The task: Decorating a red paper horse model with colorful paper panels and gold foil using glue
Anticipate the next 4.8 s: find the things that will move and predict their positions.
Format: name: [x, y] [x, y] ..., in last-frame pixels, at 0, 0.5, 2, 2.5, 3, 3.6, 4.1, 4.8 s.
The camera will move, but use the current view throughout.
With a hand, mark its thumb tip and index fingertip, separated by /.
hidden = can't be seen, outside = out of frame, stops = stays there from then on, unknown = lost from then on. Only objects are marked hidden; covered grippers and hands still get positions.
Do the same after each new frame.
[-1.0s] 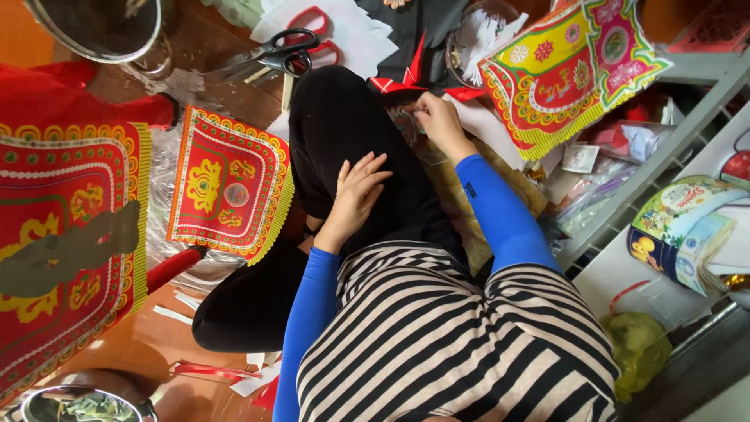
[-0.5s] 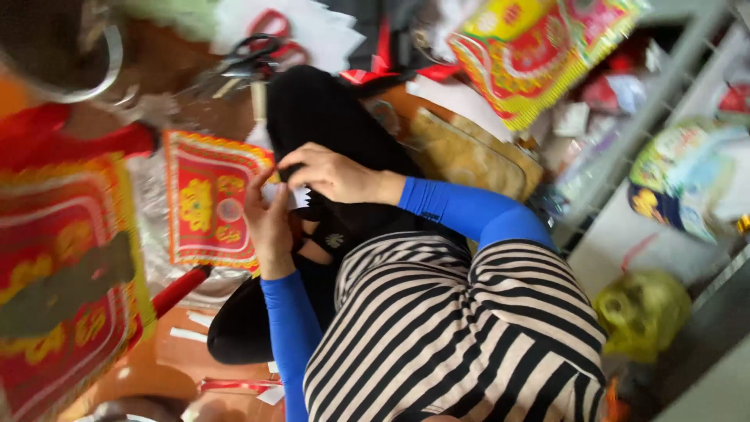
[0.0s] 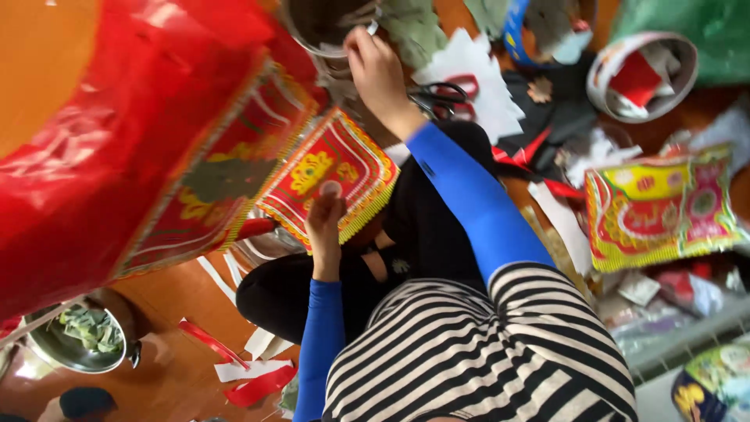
gold foil strip with pale backing: [259, 342] [259, 342] [259, 342] [259, 342] [259, 342] [259, 342] [234, 369] [231, 373]
small thin glue applicator stick: [370, 28] [373, 40] hidden hidden hidden [373, 170] [349, 196] [356, 204]
left hand: [339, 204]/[336, 195] [343, 216]/[347, 210] outside unknown
right hand: [349, 54]/[350, 51] [344, 71]/[338, 64] unknown

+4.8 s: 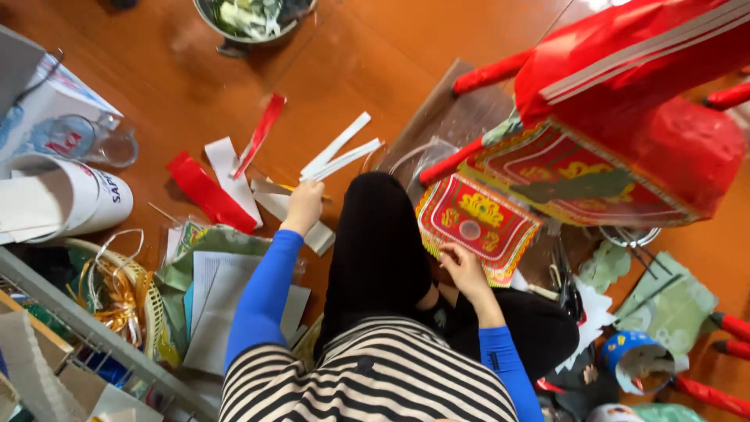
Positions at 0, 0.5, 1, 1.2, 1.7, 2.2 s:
gold foil strip with pale backing: [281, 191] [394, 216] [425, 228] [423, 237] [408, 234] [422, 220]
left hand: [323, 197]/[322, 191] [399, 208]/[392, 195] [418, 220]/[421, 183] [411, 206]/[421, 201] [390, 203]/[401, 191] [401, 206]/[418, 206]
right hand: [439, 254]/[436, 246] [403, 214]/[408, 209] [426, 213]/[438, 204] [432, 209]/[437, 212] [412, 217]/[420, 209] [426, 217]/[431, 216]

